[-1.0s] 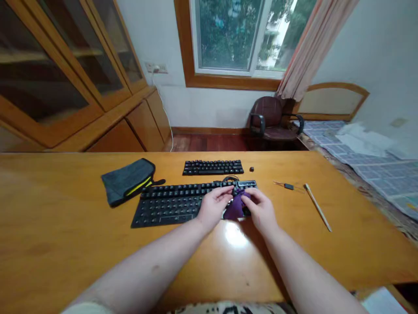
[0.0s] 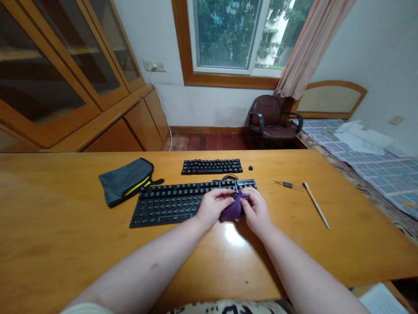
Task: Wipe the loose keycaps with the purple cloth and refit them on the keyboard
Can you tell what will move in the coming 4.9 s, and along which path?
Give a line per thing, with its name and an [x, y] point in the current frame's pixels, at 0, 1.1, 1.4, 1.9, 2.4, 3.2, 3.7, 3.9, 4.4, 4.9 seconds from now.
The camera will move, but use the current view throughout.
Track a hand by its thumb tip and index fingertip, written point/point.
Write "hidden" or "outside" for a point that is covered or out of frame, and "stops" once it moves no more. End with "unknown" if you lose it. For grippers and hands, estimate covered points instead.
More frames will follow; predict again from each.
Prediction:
purple cloth: [234, 208] [239, 207] [248, 195] [262, 187] [262, 187] [261, 186] [261, 187] [262, 191] [260, 193] [256, 196]
black keycap: [250, 167] [250, 167] [250, 167] [250, 167] [250, 167] [250, 167] [250, 167] [250, 167] [250, 169] [235, 187]
left hand: [234, 200]/[234, 191] [234, 200]/[237, 191] [234, 196]/[230, 188] [231, 195]/[234, 186] [233, 199]/[237, 193] [234, 206]/[237, 206] [237, 211]/[236, 210] [237, 210]/[236, 209] [242, 215]/[242, 201] [231, 195]/[235, 187]
right hand: [242, 198]/[238, 198] [241, 195]/[238, 197] [257, 185]/[253, 184] [272, 180]/[268, 180] [270, 181]/[266, 182] [271, 181]/[267, 184] [270, 182]/[266, 181] [277, 185]/[275, 180] [251, 170]/[249, 166] [244, 190]/[245, 184]

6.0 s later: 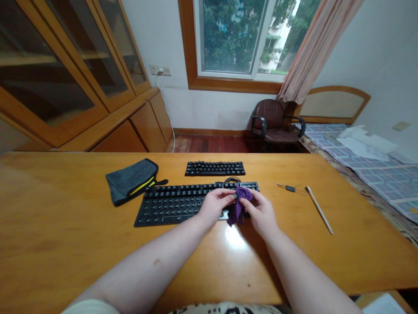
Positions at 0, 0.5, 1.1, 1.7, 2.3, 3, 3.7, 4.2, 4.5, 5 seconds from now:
purple cloth: [240, 204] [238, 208] [239, 209] [241, 204] [237, 208] [241, 204] [251, 207] [251, 205] [249, 207] [236, 215]
black keycap: [235, 196] [236, 200] [236, 200] [234, 192] [235, 198] [236, 199] [235, 195] [236, 197] [238, 200] [228, 214]
left hand: [236, 196]/[235, 192] [238, 202]/[233, 200] [238, 202]/[234, 199] [232, 192]/[230, 190] [237, 201]/[229, 198] [237, 198]/[227, 198] [237, 197]/[229, 198] [236, 197]/[228, 195] [237, 199]/[230, 198] [220, 187]/[219, 188]
right hand: [242, 199]/[241, 189] [237, 206]/[236, 193] [242, 203]/[238, 201] [249, 196]/[243, 194] [239, 203]/[236, 199] [247, 198]/[242, 194] [256, 195]/[253, 195] [247, 207]/[240, 196] [239, 205]/[238, 199] [231, 216]/[228, 212]

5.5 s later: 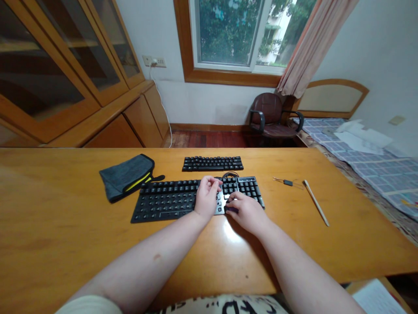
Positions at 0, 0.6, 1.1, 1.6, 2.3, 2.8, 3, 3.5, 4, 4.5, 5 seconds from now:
purple cloth: [233, 209] hidden hidden hidden [254, 203] [286, 201] [265, 172] [261, 177] [256, 184] [250, 192] [247, 194]
black keyboard: [195, 199] [195, 199] [195, 199] [212, 201] [223, 197] [227, 192] stops
black keycap: hidden hidden hidden hidden hidden hidden [239, 158] [240, 158] [244, 155] [234, 189] [236, 191]
left hand: [217, 181]/[216, 182] [216, 181]/[216, 182] [217, 181]/[217, 182] [227, 190]/[228, 186] [240, 219]/[235, 184] [239, 212]/[232, 180] [237, 209]/[231, 180] [231, 199]/[229, 179] [230, 198]/[230, 180] [229, 190]/[235, 186] [235, 194]/[237, 188]
right hand: [228, 211]/[225, 207] [229, 210]/[225, 207] [228, 210]/[226, 208] [244, 208]/[243, 205] [255, 209]/[252, 205] [257, 175]/[255, 174] [250, 154]/[246, 154] [243, 158]/[239, 157] [246, 156]/[245, 156] [242, 192]/[236, 190] [242, 195]/[239, 188]

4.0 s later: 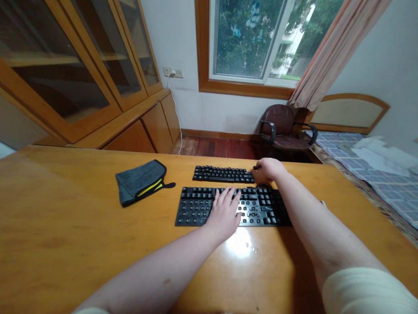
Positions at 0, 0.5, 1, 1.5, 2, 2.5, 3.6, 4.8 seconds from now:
purple cloth: [269, 201] [263, 210] [260, 211] [254, 213] [248, 215] [253, 218] [251, 224] [246, 221]
black keycap: [255, 167] [247, 205] [249, 207] [246, 204] [244, 206] [246, 208] [249, 206] [239, 209]
left hand: [240, 213]/[241, 193] [241, 205]/[247, 201] [247, 210]/[249, 203] [246, 209]/[243, 202] [246, 208]/[240, 205] [248, 212]/[241, 207] [248, 210]/[245, 204] [244, 212]/[233, 207]
right hand: [258, 169]/[256, 168] [255, 209]/[248, 206] [255, 212]/[252, 204] unknown

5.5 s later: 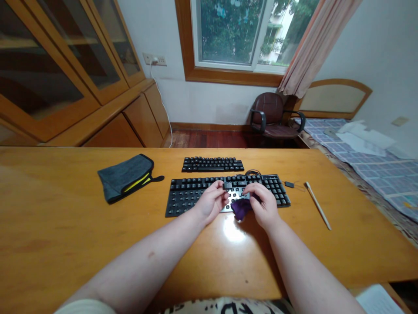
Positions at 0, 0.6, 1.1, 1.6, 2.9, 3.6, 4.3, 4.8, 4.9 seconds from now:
purple cloth: [241, 208] [251, 205] [248, 206] [249, 206] stops
black keycap: [227, 186] [249, 182] [246, 188] [245, 188] [245, 189] [245, 188] [246, 186] [243, 188] [243, 188]
left hand: [227, 190]/[222, 187] [231, 194]/[232, 190] [235, 206]/[238, 189] [235, 206]/[238, 189] [236, 206]/[235, 187] unknown
right hand: [250, 196]/[242, 194] [250, 186]/[248, 182] [247, 189]/[243, 187] [246, 189]/[242, 188] [246, 191]/[246, 191] [246, 188]/[245, 187] [249, 188]/[245, 185] [247, 189]/[243, 186] [246, 188]/[243, 187]

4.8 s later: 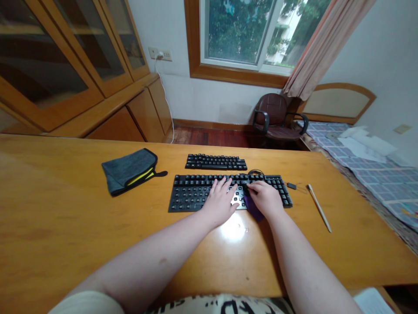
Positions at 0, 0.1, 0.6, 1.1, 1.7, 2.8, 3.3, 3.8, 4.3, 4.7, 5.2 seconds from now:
purple cloth: [253, 208] [253, 208] [250, 208] [265, 207] hidden hidden hidden [243, 184] [236, 191] [235, 194] [239, 188]
black keycap: hidden hidden hidden [242, 161] [239, 157] [243, 154] [230, 179] [231, 181] [231, 184] [232, 185] [229, 180]
right hand: [250, 188]/[246, 185] [250, 188]/[246, 186] [250, 189]/[244, 190] [258, 180]/[254, 177] [239, 156]/[239, 156] [241, 155]/[242, 155] [233, 183]/[229, 179] [243, 186]/[242, 175] [235, 188]/[232, 180] [237, 187]/[233, 184] [240, 184]/[239, 177]

